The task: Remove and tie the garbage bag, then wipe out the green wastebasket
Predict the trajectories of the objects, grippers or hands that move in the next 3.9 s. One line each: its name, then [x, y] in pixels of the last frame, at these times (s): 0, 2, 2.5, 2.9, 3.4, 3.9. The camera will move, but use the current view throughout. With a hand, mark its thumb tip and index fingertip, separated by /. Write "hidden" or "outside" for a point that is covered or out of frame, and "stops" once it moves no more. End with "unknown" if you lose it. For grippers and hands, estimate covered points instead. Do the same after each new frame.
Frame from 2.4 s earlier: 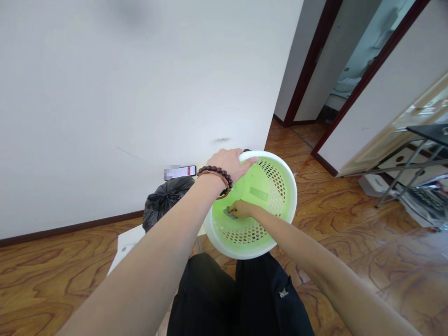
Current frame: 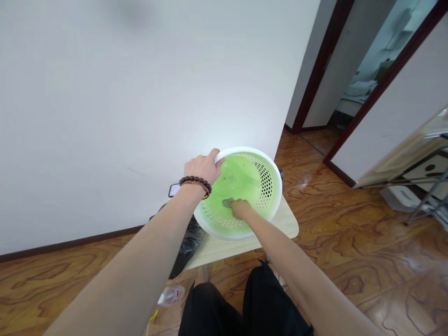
green plastic wastebasket: [237, 191] [230, 186] [229, 183] [233, 183] stops
small gray cleaning cloth: [228, 203] [219, 198] [218, 196] [217, 197] [216, 198] [213, 199]
left hand: [223, 159]/[215, 154] [221, 151]/[224, 139] [218, 152]/[232, 137] [222, 154]/[238, 138] stops
right hand: [234, 211]/[230, 207] [225, 205]/[219, 199] [225, 203]/[220, 198] unknown

